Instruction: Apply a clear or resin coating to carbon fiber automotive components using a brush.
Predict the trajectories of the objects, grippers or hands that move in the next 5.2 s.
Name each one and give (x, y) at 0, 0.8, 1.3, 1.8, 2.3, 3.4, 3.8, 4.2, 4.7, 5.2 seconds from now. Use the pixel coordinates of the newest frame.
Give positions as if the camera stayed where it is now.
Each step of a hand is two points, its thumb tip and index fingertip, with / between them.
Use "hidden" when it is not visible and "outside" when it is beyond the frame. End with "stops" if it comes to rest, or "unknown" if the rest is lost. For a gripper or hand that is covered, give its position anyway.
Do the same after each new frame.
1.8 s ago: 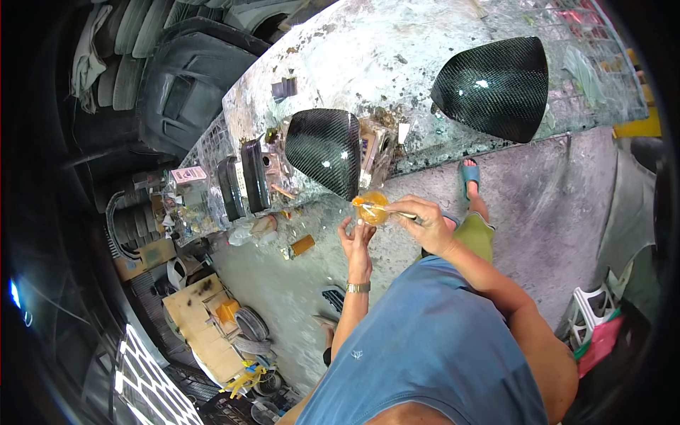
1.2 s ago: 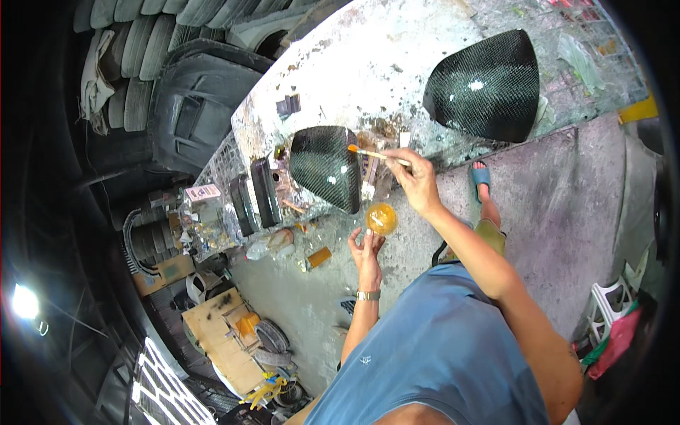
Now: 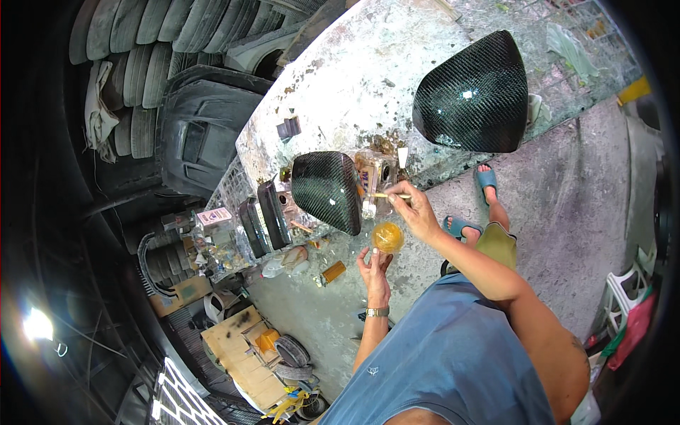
small wooden-handled brush: (384, 195) (382, 193) (382, 155) (383, 188) (386, 181) (390, 211) (385, 178) (386, 226) (382, 177) (382, 196)
right hand: (392, 196)/(389, 195) (390, 190)/(387, 193) (392, 149)/(391, 156) (393, 178)/(393, 183) (397, 182)/(392, 183) (397, 204)/(395, 209) (395, 174)/(389, 175) (398, 225)/(392, 223) (388, 178)/(383, 177) (395, 190)/(388, 191)

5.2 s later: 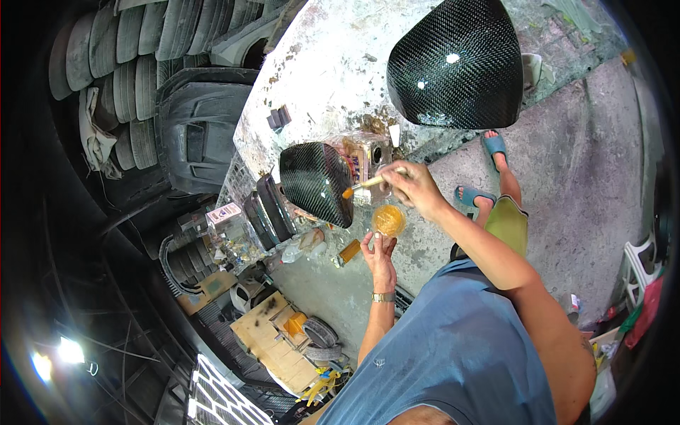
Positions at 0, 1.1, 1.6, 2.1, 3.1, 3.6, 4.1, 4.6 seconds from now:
clear plastic cup of amber resin: (388, 221) (382, 234) (379, 223) (377, 226) stops
small wooden-handled brush: (373, 182) (375, 196) (396, 224) (375, 174) (374, 172) (379, 211) (380, 175) (378, 219)
left hand: (376, 235)/(374, 233) (369, 248)/(366, 245) (368, 238)/(363, 234) (366, 241)/(362, 237) stops
right hand: (386, 174)/(379, 175) (385, 189)/(378, 189) (395, 225)/(394, 217) (382, 169)/(376, 170) (379, 170)/(374, 168) (395, 203)/(387, 203) (386, 178)/(386, 172) (387, 220)/(383, 213)

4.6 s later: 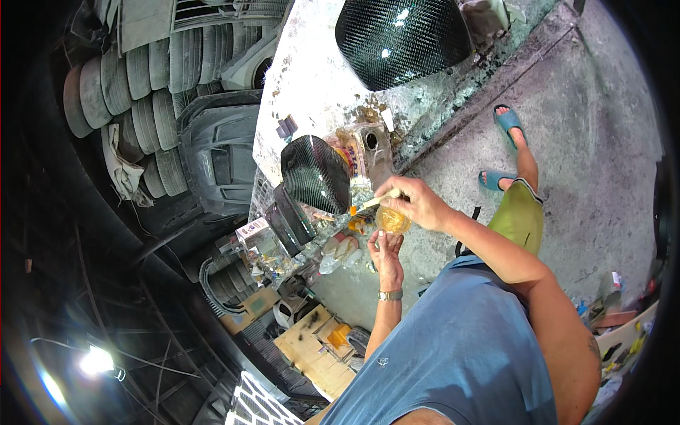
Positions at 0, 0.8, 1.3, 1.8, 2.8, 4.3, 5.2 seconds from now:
clear plastic cup of amber resin: (393, 219) (394, 219) (393, 220) (393, 223) (400, 222) (439, 136) (416, 108)
small wooden-handled brush: (374, 202) (366, 187) (373, 186) (368, 213) (364, 226) (467, 77) (323, 31)
left hand: (380, 233)/(380, 232) (381, 235)/(381, 232) (382, 236)/(381, 234) (384, 237)/(382, 234) (393, 238)/(390, 234) (435, 164)/(412, 167) (415, 122)/(401, 130)
right hand: (383, 201)/(379, 196) (379, 181)/(374, 181) (384, 186)/(378, 182) (383, 214)/(376, 207) (397, 237)/(372, 232) (464, 50)/(460, 65) (313, 24)/(322, 22)

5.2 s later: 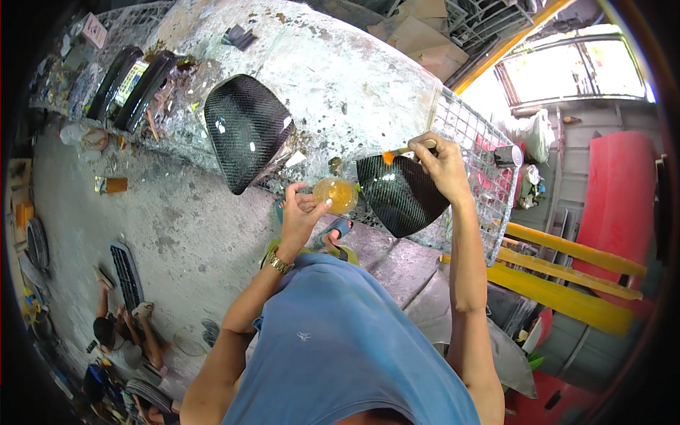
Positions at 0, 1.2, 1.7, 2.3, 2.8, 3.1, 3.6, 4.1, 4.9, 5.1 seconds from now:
small wooden-handled brush: (407, 150) (392, 207) (383, 184) (396, 162) (369, 205) (400, 153) (363, 185) (367, 177) (404, 147) (425, 150)
right hand: (415, 148)/(413, 149) (400, 212)/(402, 207) (390, 199)/(389, 189) (403, 147)/(402, 159) (372, 216)/(376, 209) (409, 146)/(409, 149) (366, 189)/(370, 183) (366, 183)/(369, 176) (412, 142)/(409, 145) (435, 147)/(432, 150)

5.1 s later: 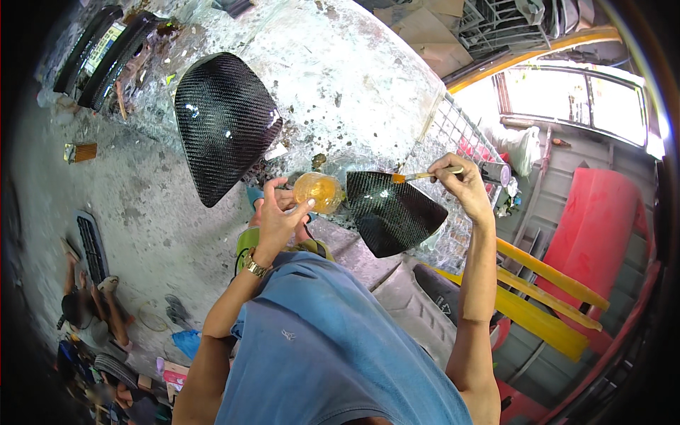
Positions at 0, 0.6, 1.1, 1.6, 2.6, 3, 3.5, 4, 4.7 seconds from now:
clear plastic cup of amber resin: (318, 193) (315, 200) (310, 202) (309, 203) (296, 214) (330, 250) (330, 239) (330, 223) (327, 229)
small wooden-handled brush: (425, 174) (392, 160) (350, 140) (400, 160) (459, 193) (390, 271) (422, 184) (374, 250) (373, 258)
left hand: (310, 202)/(287, 180) (307, 212)/(285, 189) (305, 219)/(281, 193) (303, 221)/(281, 191) (285, 230)/(264, 212) (319, 268)/(285, 252) (319, 256)/(291, 239) (323, 233)/(296, 216) (323, 239)/(292, 220)
right hand: (437, 173)/(433, 175) (385, 150)/(390, 151) (350, 133)/(356, 139) (405, 154)/(405, 159) (469, 190)/(463, 190) (390, 273)/(390, 268) (435, 173)/(430, 183) (374, 259)/(378, 256) (376, 267)/(377, 262)

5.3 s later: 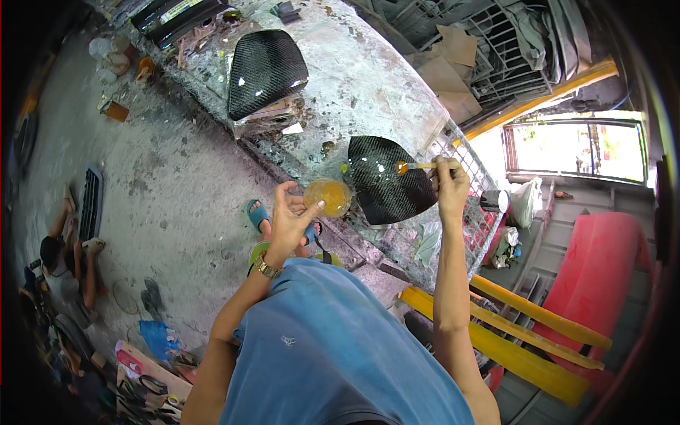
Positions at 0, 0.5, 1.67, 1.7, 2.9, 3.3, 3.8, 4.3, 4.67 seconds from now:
clear plastic cup of amber resin: (327, 198) (335, 196) (334, 200) (334, 199) (325, 207) (332, 203) stops
small wooden-handled brush: (425, 166) (362, 216) (371, 151) (370, 151) (441, 167) (370, 215) (442, 164) (381, 210) (433, 170)
left hand: (320, 204)/(297, 184) (328, 201)/(304, 182) (328, 203)/(305, 184) (328, 204)/(305, 184) (311, 215)/(288, 194) (325, 209)/(301, 192) stops
right hand: (441, 157)/(435, 168) (364, 226)/(366, 221) (377, 156)/(378, 153) (375, 156)/(376, 151) (452, 164)/(447, 170) (368, 230)/(373, 221) (450, 165)/(446, 168) (387, 217)/(388, 212) (437, 175)/(436, 175)

